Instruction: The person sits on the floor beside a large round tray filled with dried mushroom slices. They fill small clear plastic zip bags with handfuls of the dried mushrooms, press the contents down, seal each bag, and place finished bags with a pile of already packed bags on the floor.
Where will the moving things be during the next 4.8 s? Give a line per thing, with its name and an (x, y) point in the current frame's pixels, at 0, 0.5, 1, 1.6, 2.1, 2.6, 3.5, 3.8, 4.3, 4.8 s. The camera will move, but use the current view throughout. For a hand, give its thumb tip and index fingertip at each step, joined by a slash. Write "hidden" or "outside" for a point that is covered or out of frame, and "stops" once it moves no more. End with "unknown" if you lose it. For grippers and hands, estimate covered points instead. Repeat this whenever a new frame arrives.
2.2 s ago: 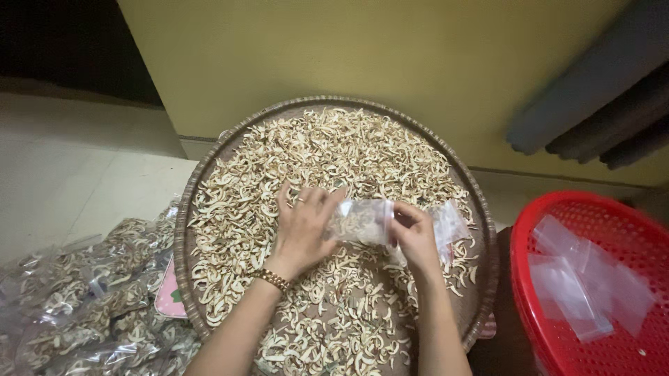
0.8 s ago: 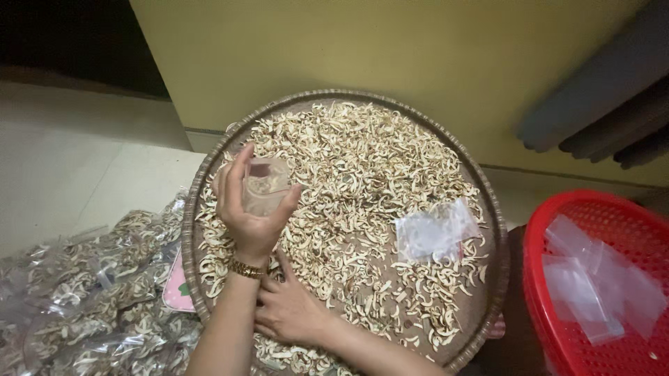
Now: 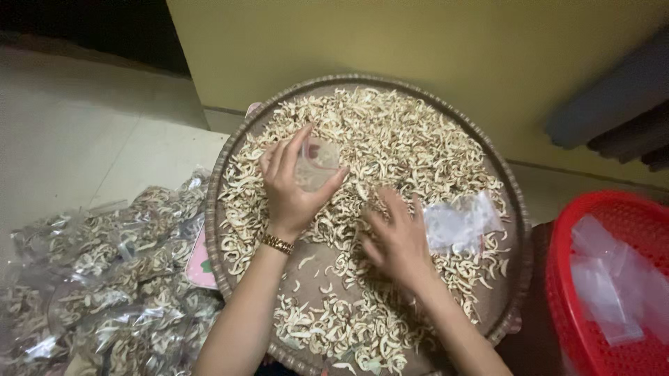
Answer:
clear plastic zip bag: (318, 164) (320, 167) (319, 168) (350, 186) (363, 202) (369, 213) (367, 218) (372, 219) (373, 217) (378, 210)
left hand: (347, 173)/(307, 128) (351, 178)/(313, 133) (353, 178)/(315, 133) (378, 208)/(356, 153) (384, 223)/(374, 172) (386, 238)/(386, 184) (385, 241)/(384, 181) (387, 240)/(387, 181) (386, 238)/(390, 181) (395, 242)/(383, 169)
right hand: (359, 239)/(357, 214) (324, 321)/(296, 314) (360, 357)/(332, 326) (388, 191)/(404, 168) (397, 234)/(395, 204) (407, 213)/(405, 201) (406, 220)/(404, 204) (396, 217)/(395, 207) (392, 220)/(392, 214) (399, 215)/(395, 193)

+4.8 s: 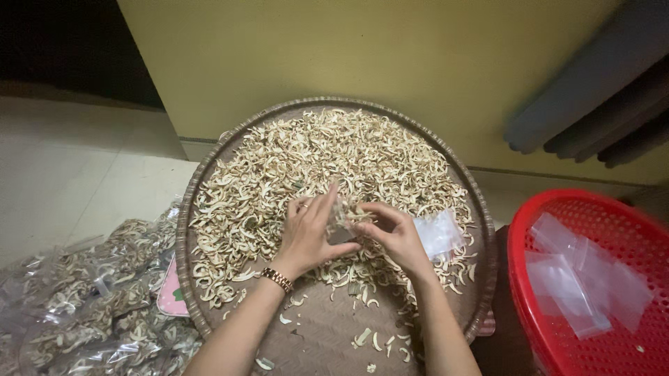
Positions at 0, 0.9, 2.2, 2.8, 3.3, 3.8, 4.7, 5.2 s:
left hand: (358, 253)/(339, 185) (365, 249)/(336, 189) (365, 241)/(345, 206) (349, 237)/(339, 204) (350, 243)/(338, 202) (357, 245)/(343, 191) (354, 241)/(344, 189) (355, 238)/(334, 182)
right hand: (357, 227)/(354, 206) (362, 228)/(357, 220) (375, 212)/(361, 210) (365, 222)/(364, 212) (358, 230)/(354, 214) (356, 225)/(359, 197) (333, 241)/(327, 237) (356, 222)/(344, 223)

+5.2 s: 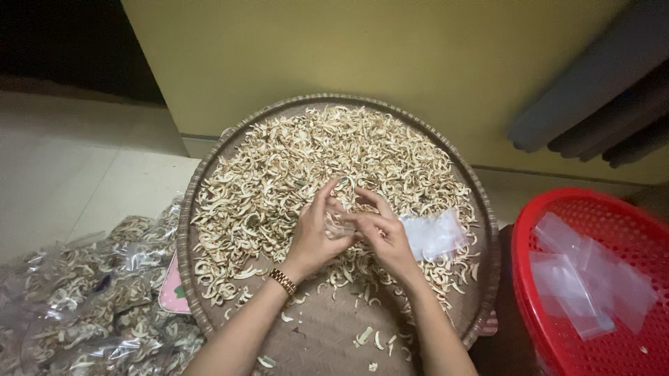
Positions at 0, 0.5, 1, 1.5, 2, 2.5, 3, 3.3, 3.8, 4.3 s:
clear plastic zip bag: (338, 220) (323, 225) (305, 240) (66, 272) (58, 279) hidden hidden hidden hidden hidden
clear plastic zip bag: (434, 234) (434, 234) (434, 234) (434, 234) (434, 234) (419, 238) (419, 238) (413, 195) (352, 193) (329, 201)
left hand: (358, 237)/(337, 180) (350, 223)/(329, 184) (309, 200)/(306, 191) (46, 229)/(36, 222) (47, 286)/(18, 276) (278, 196)/(274, 174) (366, 225)/(368, 209) (372, 234)/(368, 200) (366, 220)/(312, 155) (333, 219)/(314, 164)
right hand: (359, 221)/(347, 222) (402, 198)/(373, 194) (367, 212)/(358, 217) (363, 213)/(355, 217) (358, 217)/(355, 219) (427, 219)/(439, 208) (427, 228)/(425, 224) (436, 196)/(438, 194) (367, 212)/(370, 209) (356, 220)/(346, 235)

